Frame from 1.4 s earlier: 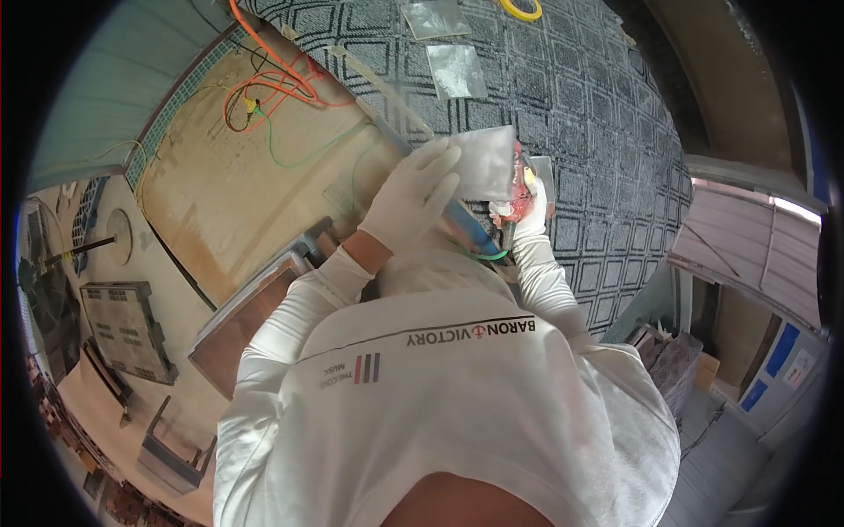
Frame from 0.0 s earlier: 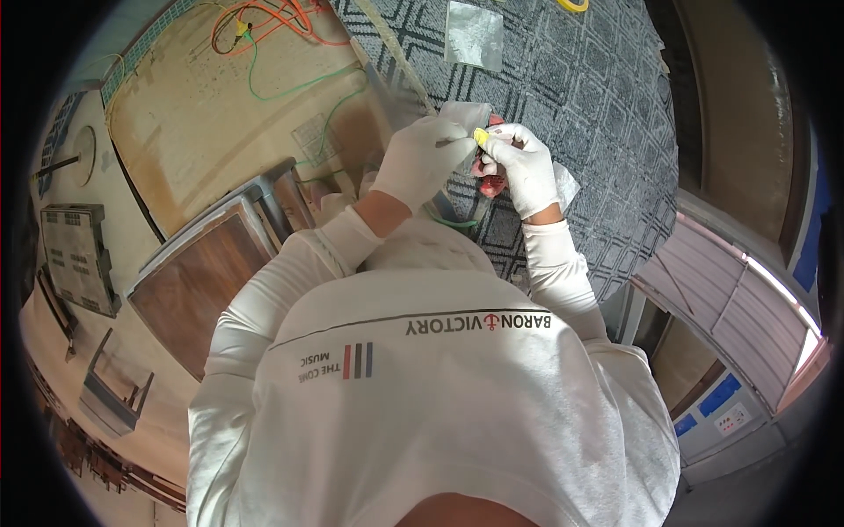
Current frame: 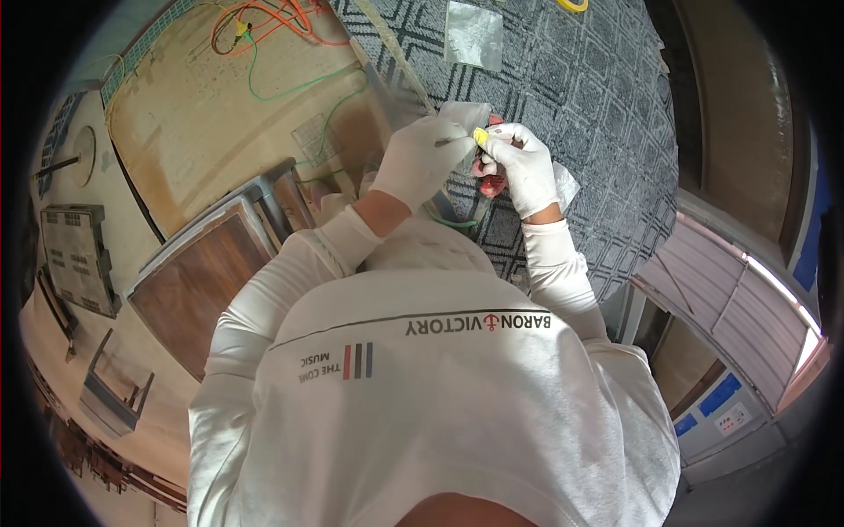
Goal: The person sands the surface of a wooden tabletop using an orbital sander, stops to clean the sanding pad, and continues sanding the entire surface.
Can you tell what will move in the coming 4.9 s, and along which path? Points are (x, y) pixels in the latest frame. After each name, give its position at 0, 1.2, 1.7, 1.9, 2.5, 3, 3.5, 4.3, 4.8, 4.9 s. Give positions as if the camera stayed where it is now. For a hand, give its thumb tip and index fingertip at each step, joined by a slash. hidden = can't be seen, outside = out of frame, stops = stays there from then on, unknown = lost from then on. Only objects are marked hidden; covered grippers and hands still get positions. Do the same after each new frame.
red orbital sander: (489, 174) (489, 170) (490, 170) (497, 158) (493, 164) (494, 170) (491, 171) (480, 166) stops
sandpaper sheet: (464, 119) (462, 120) (468, 117) (474, 117) (453, 127) (457, 116) (457, 125) (459, 135) stops
left hand: (465, 145)/(460, 139) (467, 140)/(464, 138) (472, 135)/(455, 131) (474, 136)/(459, 134) (482, 156)/(474, 158) (475, 145)/(467, 149) (465, 154)/(460, 159) (463, 135)/(447, 129) (432, 121)/(422, 123) (422, 125)/(413, 126)
right hand: (487, 140)/(484, 137) (487, 133)/(490, 139) (484, 133)/(489, 138) (486, 126)/(490, 109) (487, 127)/(482, 127) (475, 112)/(481, 110) (465, 106)/(472, 101) (467, 91)/(468, 98) (525, 133)/(528, 138) (521, 143)/(503, 146)

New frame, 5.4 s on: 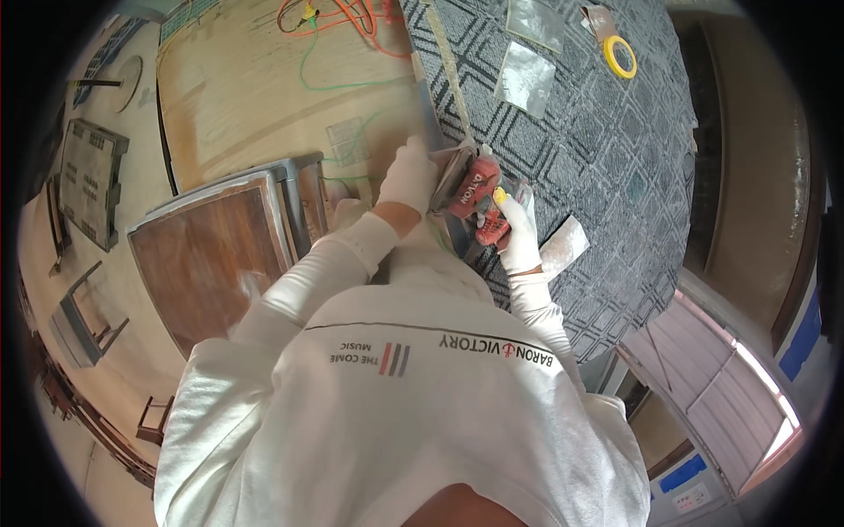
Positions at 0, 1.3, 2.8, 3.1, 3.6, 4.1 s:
red orbital sander: (479, 195) (455, 194) (369, 225) (393, 212) (352, 201) (322, 237)
sandpaper sheet: (451, 174) (406, 191) (329, 232) (353, 218) (316, 208) (289, 242)
left hand: (428, 158)/(419, 154) (357, 192)/(353, 164) (288, 160)/(300, 164) (286, 176)/(300, 153) (309, 196)/(316, 163) (286, 212)/(271, 220)
right hand: (502, 195)/(504, 180) (477, 181)/(454, 156) (388, 253)/(393, 179) (420, 229)/(418, 166) (379, 230)/(380, 156) (348, 264)/(322, 206)

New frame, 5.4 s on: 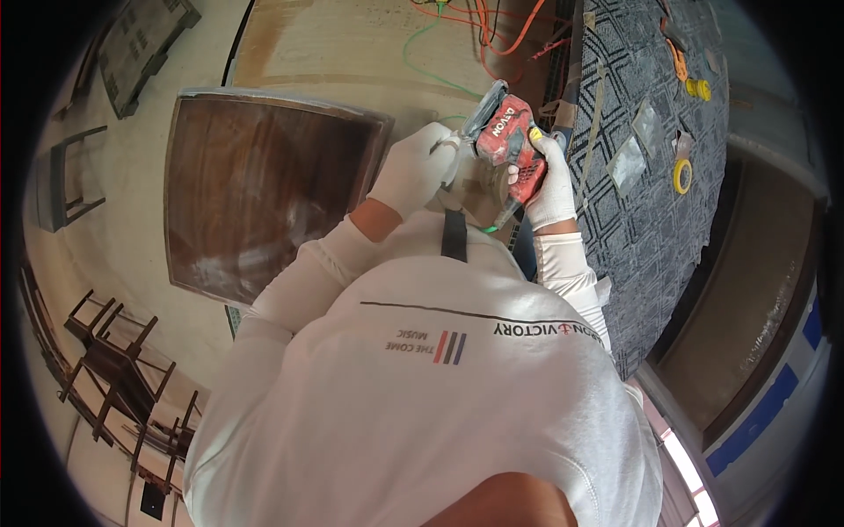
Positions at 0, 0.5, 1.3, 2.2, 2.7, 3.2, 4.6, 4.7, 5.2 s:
red orbital sander: (506, 137) (491, 140) (479, 154) (496, 142) (494, 149) (545, 151) (598, 231) (592, 226) (454, 173)
sandpaper sheet: (472, 125) (461, 115) (458, 125) (476, 111) (478, 113) (532, 117) (611, 238) (603, 230) (422, 158)
left hand: (451, 144)/(451, 151) (456, 156)/(440, 154) (442, 167)/(431, 168) (457, 141)/(452, 135) (450, 183)/(440, 180) (428, 128)/(423, 139) (483, 166)/(482, 170) (456, 161)/(459, 172) (466, 204)/(455, 163)
right hand: (539, 135)/(528, 139) (521, 138)/(518, 144) (505, 146)/(500, 148) (527, 138)/(513, 140) (520, 143)/(507, 145) (586, 150)/(542, 146) (586, 202)/(587, 190) (581, 201)/(583, 187) (455, 202)/(469, 154)

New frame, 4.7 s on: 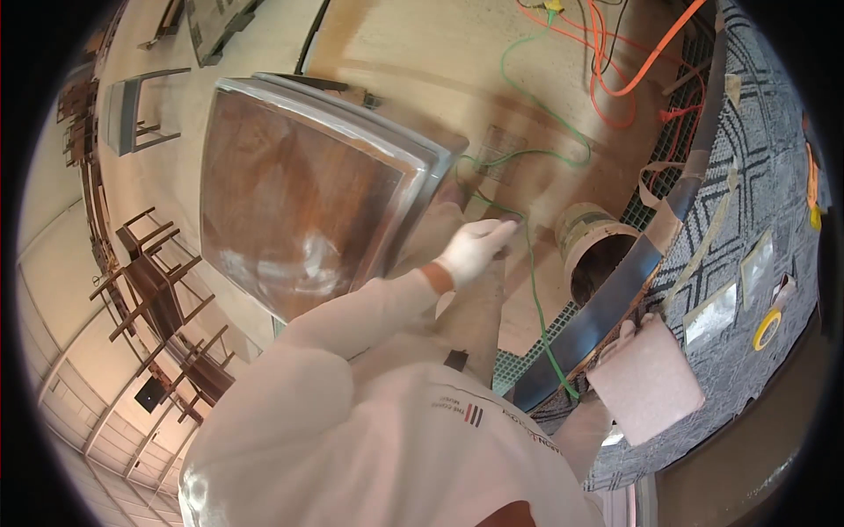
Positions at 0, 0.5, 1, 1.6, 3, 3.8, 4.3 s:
red orbital sander: (636, 372) (469, 280) (365, 257) (329, 157) (387, 144) (344, 136) (231, 102)
sandpaper sheet: (645, 382) (433, 247) hidden hidden hidden hidden hidden
left hand: (511, 228)/(512, 240) (465, 331)/(463, 280) (376, 303)/(355, 260) (291, 204)/(271, 201) (287, 210)/(267, 205) (280, 199)/(262, 192) (266, 197)/(250, 194)
right hand: (638, 338)/(651, 314) (466, 308)/(505, 252) (381, 302)/(370, 229) (336, 174)/(328, 118) (390, 168)/(383, 112) (357, 156)/(346, 101) (213, 103)/(212, 69)

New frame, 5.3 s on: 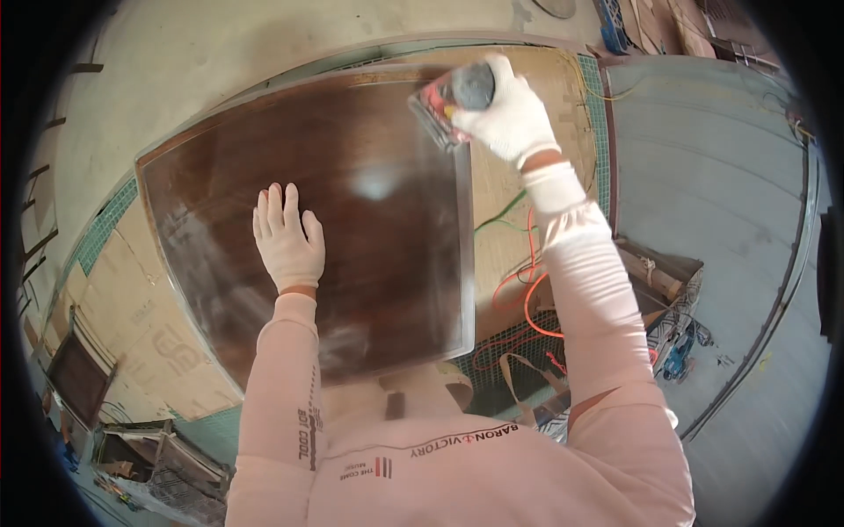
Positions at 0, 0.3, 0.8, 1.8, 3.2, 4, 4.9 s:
red orbital sander: (452, 101) (470, 125) (426, 66) (365, 94) (206, 113) (146, 147) (159, 163)
left hand: (304, 214)/(290, 186) (307, 214)/(293, 187) (305, 219)/(291, 191) (310, 216)/(295, 190) (226, 214)/(204, 195) (244, 201)/(221, 182) (251, 195)/(234, 184)
right hand: (454, 119)/(476, 74) (473, 139)/(487, 83) (434, 68)/(414, 20) (372, 108)/(369, 53) (194, 110)/(189, 78) (136, 146)/(124, 123) (169, 163)/(142, 135)

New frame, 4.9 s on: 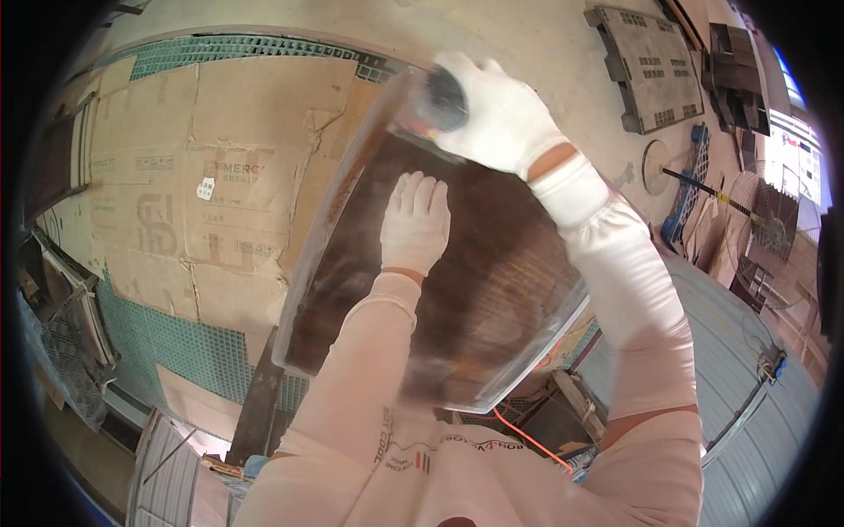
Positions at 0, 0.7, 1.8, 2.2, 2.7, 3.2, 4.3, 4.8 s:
red orbital sander: (430, 107) (520, 161) (542, 187) (623, 265) (631, 270) (570, 219) (446, 39) (437, 68)
left hand: (440, 201)/(441, 182) (432, 196)/(435, 178) (400, 182)/(403, 167) (398, 179)/(400, 163) (401, 177)/(404, 160) (433, 97)/(418, 74) (363, 214)/(342, 206) (361, 212)/(342, 206)
right hand: (442, 121)/(439, 61) (520, 179)/(542, 126) (539, 207)/(570, 178) (629, 260)/(650, 252) (633, 264)/(653, 263) (579, 228)/(606, 206) (437, 54)/(461, 0) (436, 79)/(461, 32)

